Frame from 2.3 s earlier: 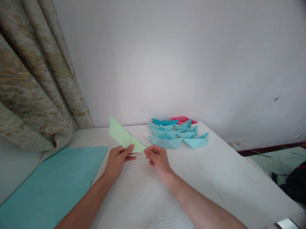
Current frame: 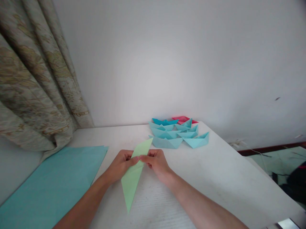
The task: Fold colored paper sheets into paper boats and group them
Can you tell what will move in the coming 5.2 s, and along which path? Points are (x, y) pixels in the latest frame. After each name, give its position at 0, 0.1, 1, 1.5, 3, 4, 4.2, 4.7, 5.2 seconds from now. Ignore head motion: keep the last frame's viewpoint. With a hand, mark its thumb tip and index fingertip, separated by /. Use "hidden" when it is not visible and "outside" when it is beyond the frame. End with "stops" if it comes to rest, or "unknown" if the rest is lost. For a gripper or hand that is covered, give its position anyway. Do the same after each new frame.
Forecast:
light green paper boat: (135, 169) (134, 170) (136, 182) (131, 185) (134, 169) (138, 162) (137, 163) (138, 163) (131, 152)
left hand: (142, 159)/(144, 164) (142, 160)/(144, 165) (146, 166)/(137, 176) (143, 163)/(138, 173) (137, 149)/(133, 160) (136, 147)/(132, 158) (136, 148)/(132, 158) (137, 150)/(134, 159) (125, 143)/(125, 154)
right hand: (139, 157)/(145, 162) (140, 157)/(143, 160) (142, 154)/(145, 157) (142, 154)/(145, 157) (135, 161)/(145, 166) (138, 157)/(148, 163) (135, 162)/(143, 168) (134, 167)/(137, 171) (130, 178)/(141, 178)

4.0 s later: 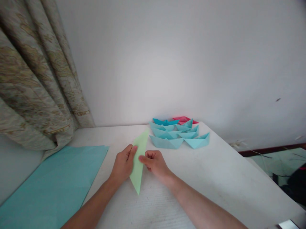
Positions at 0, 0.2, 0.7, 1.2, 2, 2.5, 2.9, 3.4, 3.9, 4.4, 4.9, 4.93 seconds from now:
light green paper boat: (139, 162) (137, 163) (139, 163) (132, 152) (126, 143) (126, 145) (127, 145) (127, 146) (127, 146) (131, 143) (148, 161) (148, 164)
left hand: (137, 148)/(133, 158) (137, 148)/(133, 158) (138, 150)/(134, 159) (126, 143)/(126, 154) (126, 140)/(125, 145) (143, 151)/(142, 154) (144, 151)/(143, 154) (144, 152)/(143, 155) (143, 151)/(142, 156) (141, 148)/(141, 148) (126, 141)/(145, 154) (130, 142)/(146, 156)
right hand: (139, 157)/(148, 163) (136, 162)/(144, 168) (135, 167)/(138, 171) (131, 178)/(142, 178) (145, 151)/(151, 159) (149, 146)/(152, 153) (144, 151)/(148, 157) (151, 145)/(154, 152) (158, 142)/(160, 147) (149, 146)/(154, 154) (159, 141)/(159, 146) (157, 142)/(157, 147)

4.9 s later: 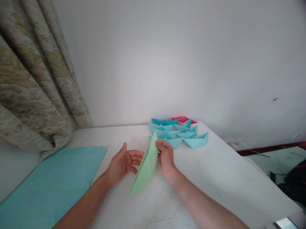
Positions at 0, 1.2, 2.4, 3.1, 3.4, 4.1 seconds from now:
light green paper boat: (147, 164) (135, 169) (136, 163) (135, 156) (131, 150) (124, 147)
left hand: (128, 143)/(145, 156) (139, 152)/(139, 159) (140, 153)/(136, 164) (138, 154)/(132, 171) (136, 150)/(128, 169) (134, 148)/(128, 165)
right hand: (156, 141)/(156, 146) (141, 153)/(145, 160) stops

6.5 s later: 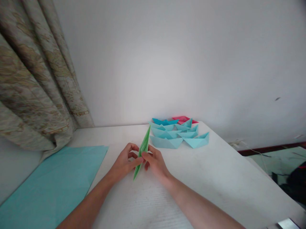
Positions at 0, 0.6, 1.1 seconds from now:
light green paper boat: (142, 152) (143, 155) (138, 157)
left hand: (143, 157)/(139, 151) (140, 154)/(143, 147) (136, 148)/(135, 158)
right hand: (141, 153)/(139, 151) (144, 152)/(141, 154) (141, 154)/(140, 160)

